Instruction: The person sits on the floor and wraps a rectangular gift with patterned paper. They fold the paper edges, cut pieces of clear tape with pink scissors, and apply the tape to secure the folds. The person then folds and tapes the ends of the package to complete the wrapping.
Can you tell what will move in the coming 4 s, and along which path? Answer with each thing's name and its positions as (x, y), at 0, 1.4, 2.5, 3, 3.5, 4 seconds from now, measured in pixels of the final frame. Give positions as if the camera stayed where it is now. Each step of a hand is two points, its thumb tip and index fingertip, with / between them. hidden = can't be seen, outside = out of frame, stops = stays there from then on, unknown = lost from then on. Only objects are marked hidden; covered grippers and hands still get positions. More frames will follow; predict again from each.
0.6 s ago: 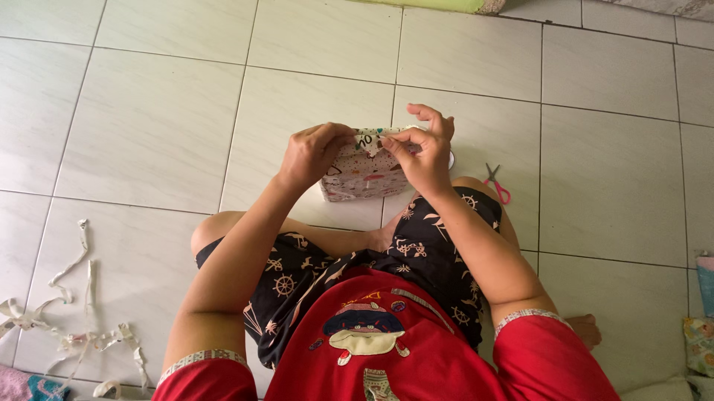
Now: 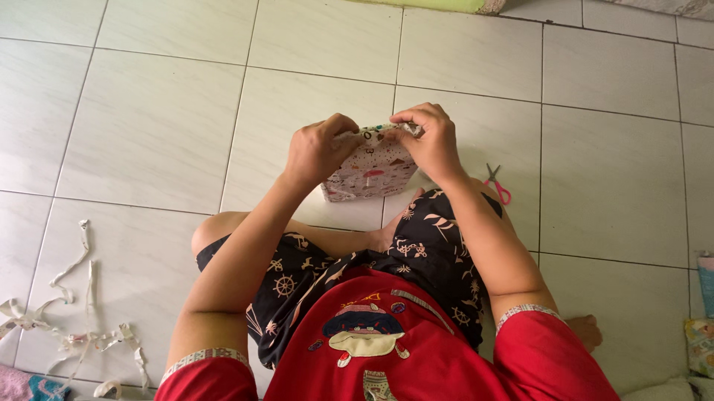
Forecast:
left hand: (362, 139)/(352, 128) (345, 156)/(356, 145) (336, 145)/(343, 138) (330, 147)/(339, 144) (349, 150)/(343, 144) (345, 138)/(345, 129)
right hand: (386, 133)/(393, 119) (403, 144)/(409, 139) (420, 126)/(414, 122) (390, 161)/(387, 138) (378, 137)/(387, 140) (378, 126)/(391, 109)

